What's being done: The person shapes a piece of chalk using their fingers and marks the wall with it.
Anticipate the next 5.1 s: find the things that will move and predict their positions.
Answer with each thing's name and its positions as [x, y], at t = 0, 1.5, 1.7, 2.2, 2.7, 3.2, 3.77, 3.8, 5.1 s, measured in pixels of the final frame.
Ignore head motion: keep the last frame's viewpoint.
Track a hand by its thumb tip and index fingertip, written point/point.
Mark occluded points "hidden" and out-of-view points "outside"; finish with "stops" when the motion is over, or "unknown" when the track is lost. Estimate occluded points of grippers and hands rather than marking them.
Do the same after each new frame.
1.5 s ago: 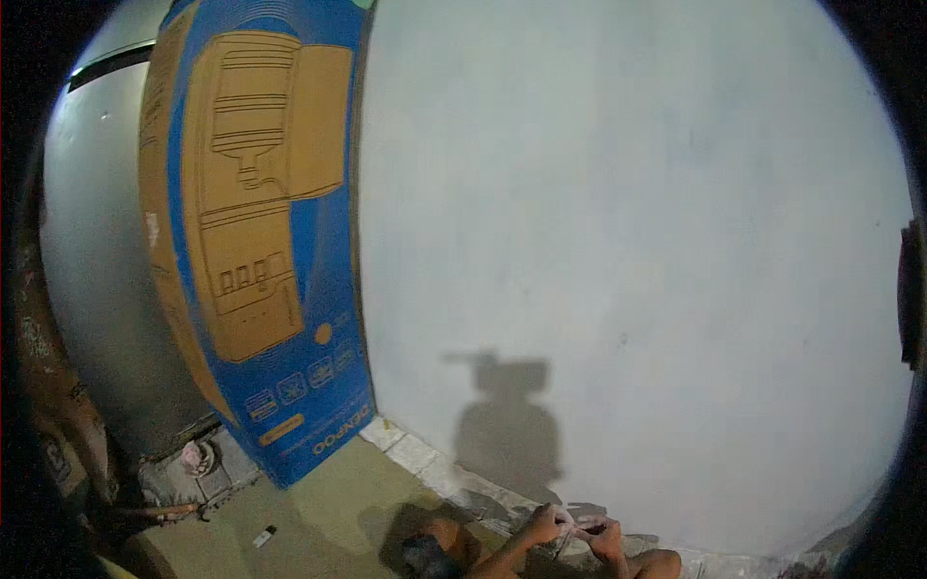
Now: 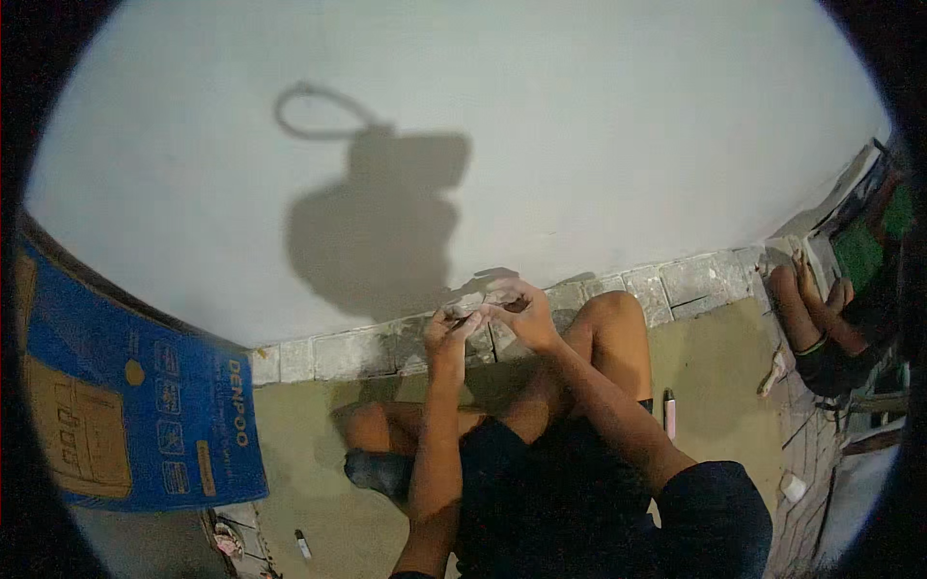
small piece of white chalk: [474, 308] [468, 320] [464, 321] [460, 320] [461, 323] [462, 324] [463, 325] [463, 326] [454, 324]
left hand: [476, 314]/[467, 315] [463, 312]/[467, 315] [463, 317]/[465, 321] [448, 317]/[452, 311] [454, 320]/[460, 317] [451, 324]/[455, 316] [460, 329]/[457, 312] [457, 328]/[451, 311] [450, 329]/[438, 317]
right hand: [487, 305]/[486, 293] [477, 341]/[476, 304] [474, 339]/[475, 301] [471, 343]/[468, 307] [472, 346]/[471, 307] [475, 346]/[475, 320] [473, 344]/[480, 315] [473, 344]/[479, 315] [467, 345]/[470, 308]

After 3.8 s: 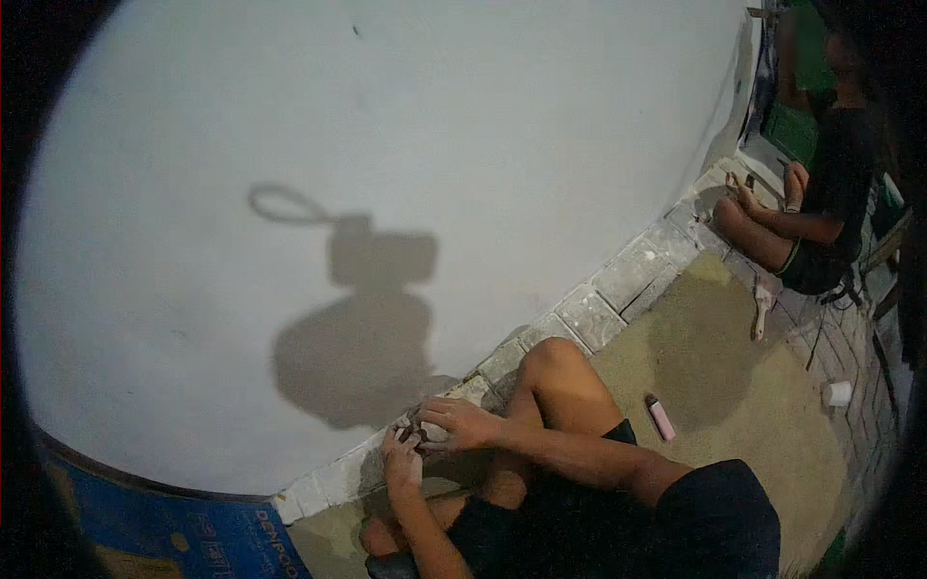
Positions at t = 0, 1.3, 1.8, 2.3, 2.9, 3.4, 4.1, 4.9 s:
small piece of white chalk: [414, 430] [410, 429] [413, 431] [439, 426] [446, 425] [433, 431] stops
left hand: [412, 432]/[405, 417] [410, 433]/[398, 426] [417, 434]/[404, 418] [431, 433]/[420, 421] [443, 437]/[438, 428] [429, 434]/[426, 429] [435, 430]/[431, 427] [436, 428]/[430, 425]
right hand: [425, 444]/[419, 418] [426, 443]/[416, 411] [426, 441]/[415, 410] [445, 424]/[445, 414] [452, 423]/[448, 420] [451, 426]/[447, 421] [449, 421]/[444, 420] [443, 419]/[443, 418]

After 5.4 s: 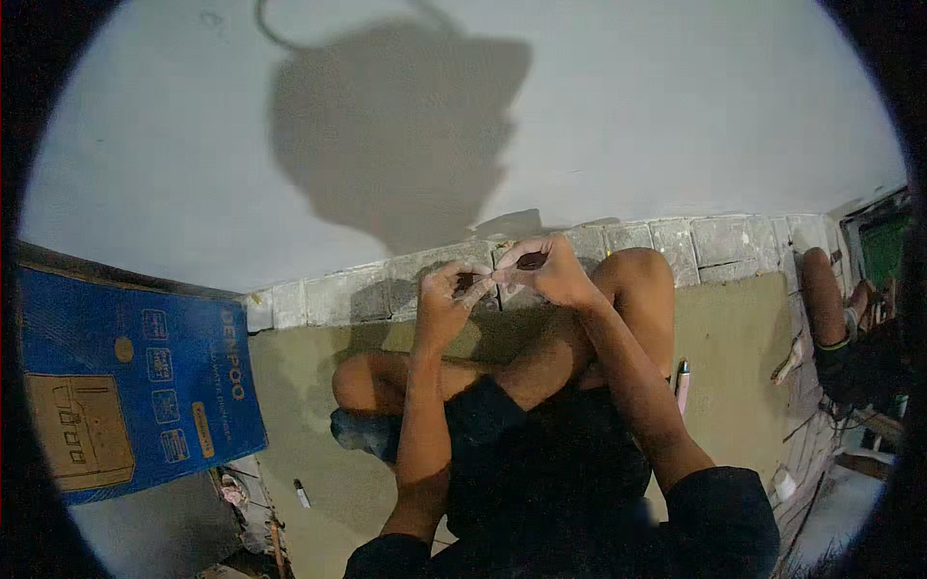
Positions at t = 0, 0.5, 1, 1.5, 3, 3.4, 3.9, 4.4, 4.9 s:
left hand: [490, 282]/[484, 273] [493, 277]/[486, 268] [491, 275]/[467, 247] [496, 281]/[479, 263] [490, 278]/[487, 273] [486, 276]/[484, 274] [484, 273]/[482, 273] [479, 273]/[479, 273] [473, 273]/[475, 268]
right hand: [502, 275]/[505, 270] [508, 271]/[514, 269] [505, 270]/[512, 264] [503, 274]/[509, 259] [495, 296]/[487, 248] [485, 299]/[484, 253] stops

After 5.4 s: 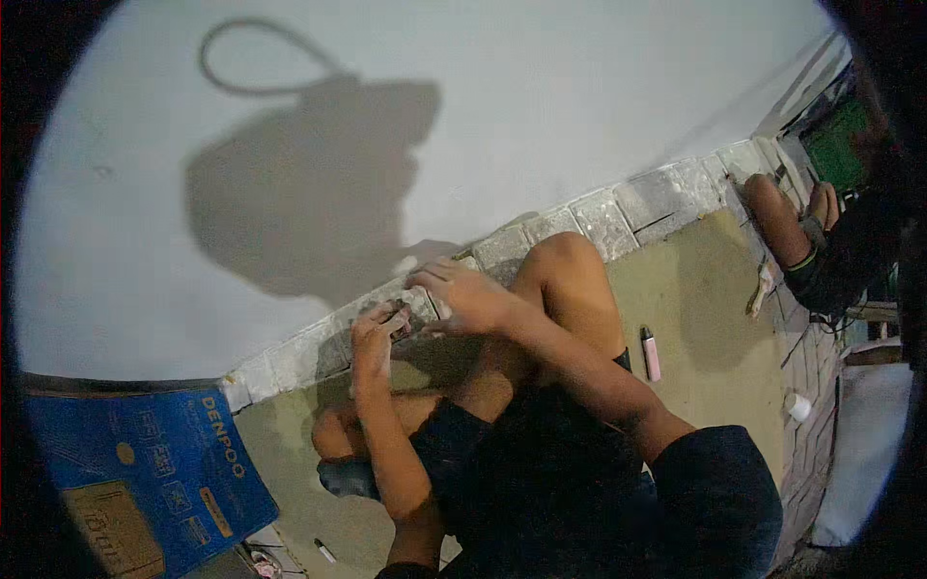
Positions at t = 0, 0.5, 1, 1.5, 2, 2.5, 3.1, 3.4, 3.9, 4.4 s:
small piece of white chalk: [404, 311] [409, 310] [409, 310] [410, 311] [416, 312] [406, 306] [410, 304] [415, 302] stops
left hand: [401, 311]/[402, 307] [410, 312]/[405, 309] [412, 313]/[407, 310] [413, 312]/[406, 309] [418, 313]/[412, 311] [412, 311]/[409, 307] [415, 304]/[413, 301] [419, 306]/[416, 303] [423, 303]/[417, 293] [424, 299]/[419, 295]
right hand: [431, 322]/[418, 279] [536, 332]/[542, 291] [534, 338]/[546, 303] [535, 334]/[548, 297] [509, 314]/[524, 303] [432, 312]/[415, 283] [426, 325]/[409, 285] [428, 328]/[416, 286] [428, 321]/[416, 288] unknown

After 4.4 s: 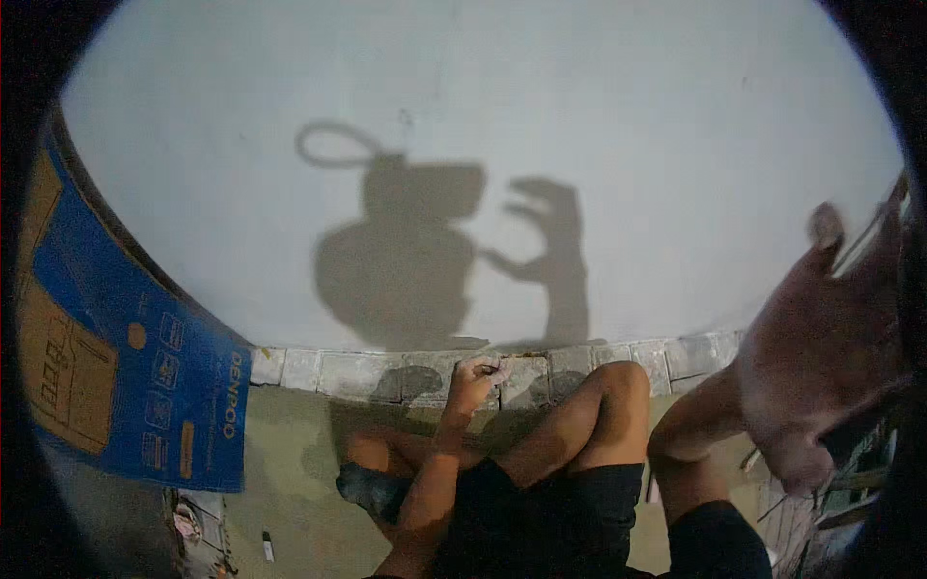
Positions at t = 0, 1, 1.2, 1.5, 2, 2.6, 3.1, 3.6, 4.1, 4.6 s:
left hand: [506, 373]/[501, 368] [504, 351]/[498, 351] [496, 351]/[492, 352] [500, 378]/[495, 378] [504, 375]/[495, 373] [505, 376]/[500, 370] [499, 375]/[498, 372] [495, 373]/[494, 372] [495, 371]/[487, 368] [495, 370]/[488, 366]
right hand: [745, 413]/[842, 306] [719, 311]/[776, 261] [718, 323]/[769, 284] [725, 324]/[771, 298] [775, 325]/[820, 321] [506, 392]/[506, 359] [502, 391]/[500, 358] [510, 389]/[497, 356] [506, 388]/[496, 353] [500, 387]/[500, 351]

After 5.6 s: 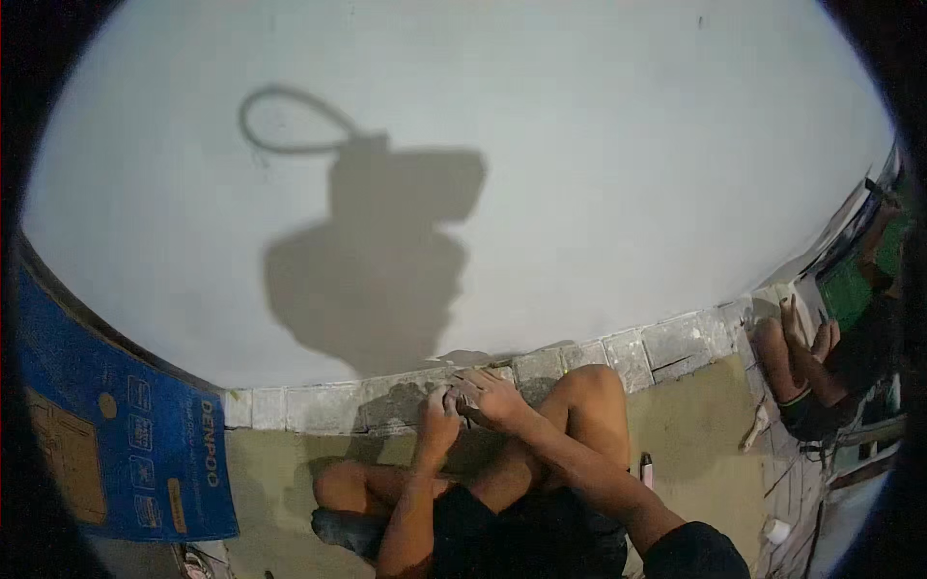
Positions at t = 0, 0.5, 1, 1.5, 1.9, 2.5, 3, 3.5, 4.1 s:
small piece of white chalk: [452, 395] [458, 405] [456, 400] [454, 403] [459, 398] [459, 401] [434, 405] [450, 407] [461, 405]
left hand: [451, 395]/[446, 386] [452, 414]/[454, 405] [452, 400]/[448, 404] [449, 408]/[444, 401] [456, 402]/[447, 401] [461, 410]/[453, 400] [438, 411]/[433, 403] [454, 410]/[442, 400] [467, 408]/[457, 406]
right hand: [464, 407]/[454, 379] [472, 403]/[464, 398] [467, 400]/[466, 396] [466, 401]/[461, 395] [463, 396]/[468, 394] [468, 405]/[466, 396] [616, 510]/[611, 472] [720, 492]/[727, 466] [685, 452]/[685, 435]

